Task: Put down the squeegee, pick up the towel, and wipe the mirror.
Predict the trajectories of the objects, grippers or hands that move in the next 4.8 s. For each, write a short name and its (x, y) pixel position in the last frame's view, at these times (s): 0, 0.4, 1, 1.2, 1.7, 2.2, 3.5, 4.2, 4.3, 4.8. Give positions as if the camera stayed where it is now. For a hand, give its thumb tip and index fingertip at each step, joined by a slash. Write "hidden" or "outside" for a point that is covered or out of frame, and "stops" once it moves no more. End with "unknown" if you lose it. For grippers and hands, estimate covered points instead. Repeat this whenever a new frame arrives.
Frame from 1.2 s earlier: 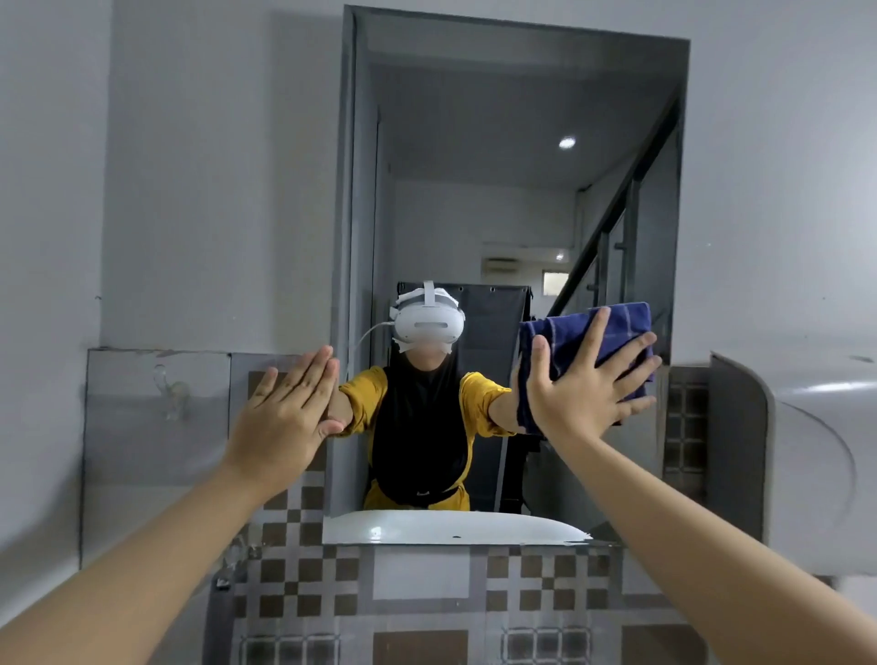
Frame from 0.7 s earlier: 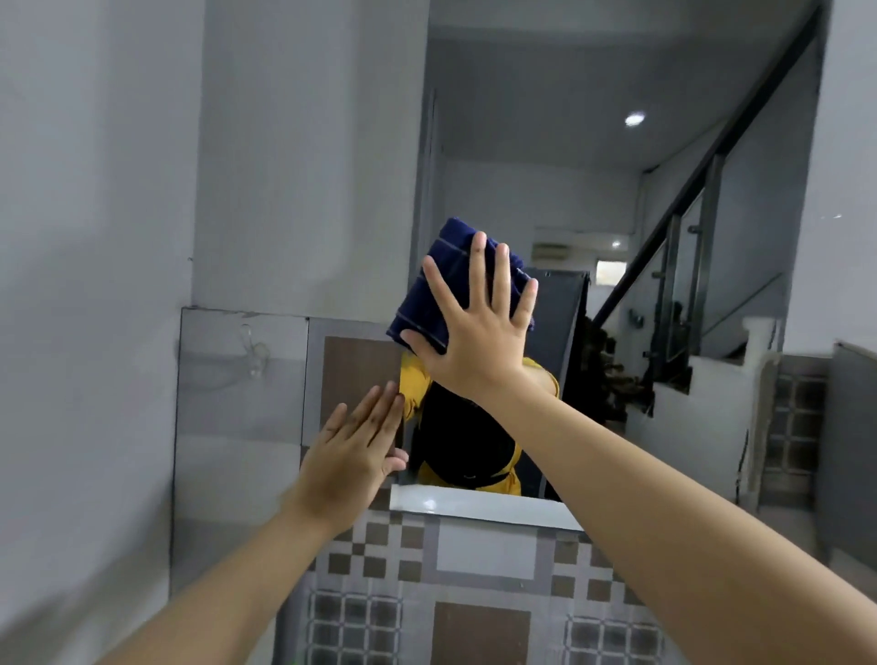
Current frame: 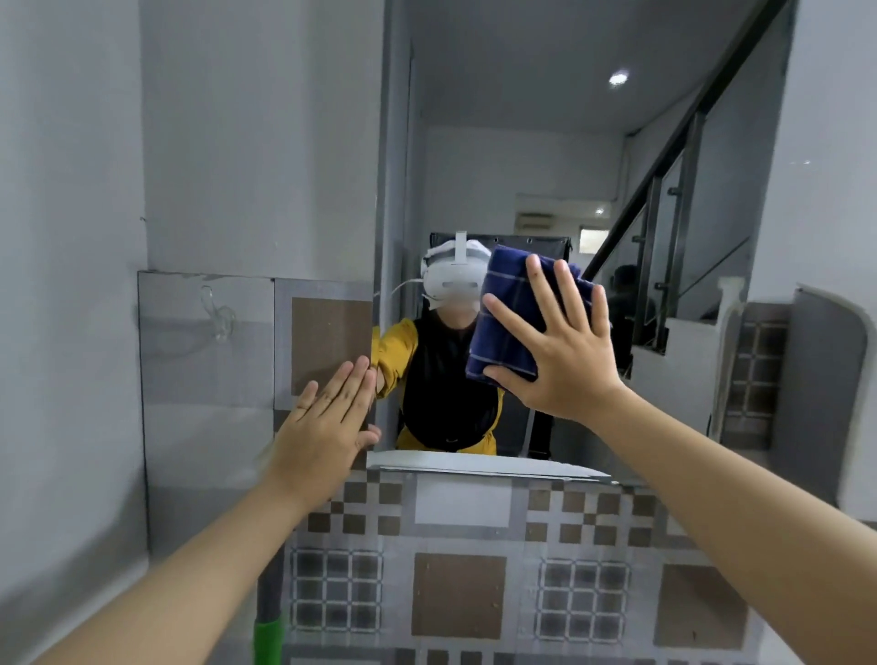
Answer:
blue plaid towel: (532, 322) (683, 374) (544, 382) (487, 359) (435, 393) (479, 444) (464, 438) (446, 439) (451, 439) (299, 416)
left hand: (378, 421)/(364, 370) (375, 424)/(362, 371) (376, 416)/(365, 369) (363, 442)/(367, 384) (369, 467)/(360, 406) (374, 466)/(361, 406) (375, 482)/(351, 407) (410, 383)/(432, 347) (413, 381)/(425, 361) (279, 341)/(250, 308)
right hand: (490, 363)/(496, 292) (639, 374)/(691, 321) (489, 389)/(544, 341) (432, 377)/(476, 322) (394, 428)/(410, 364) (438, 475)/(446, 417) (432, 444)/(427, 398) (447, 410)/(454, 392) (444, 411)/(453, 388) (349, 318)/(342, 307)

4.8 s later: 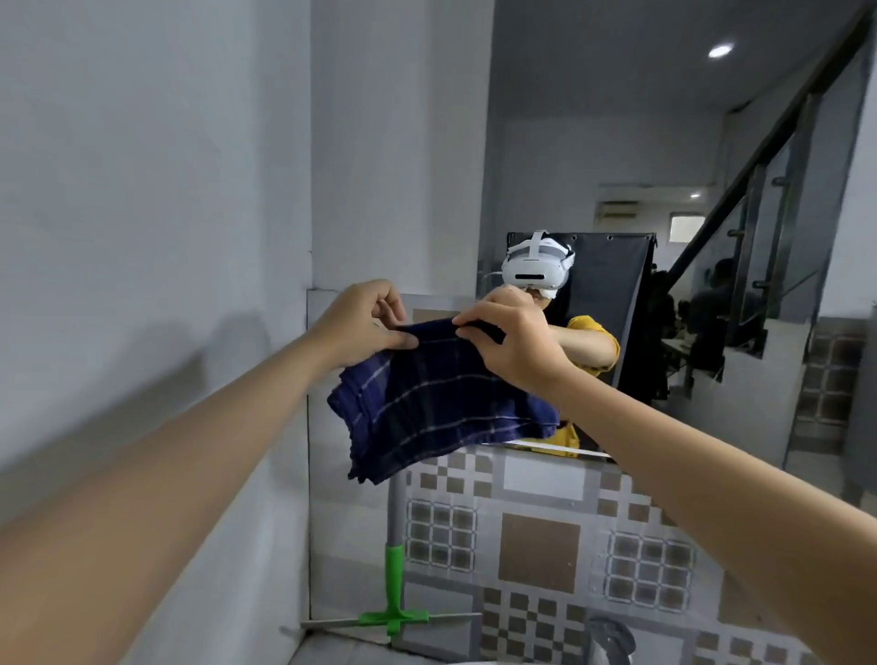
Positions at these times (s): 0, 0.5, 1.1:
blue plaid towel: (432, 398) (363, 363) (367, 361)
left hand: (419, 346)/(403, 323) (331, 314)/(344, 311) (330, 313)/(347, 308)
right hand: (464, 329)/(459, 322) (396, 320)/(368, 304) (388, 327)/(370, 316)

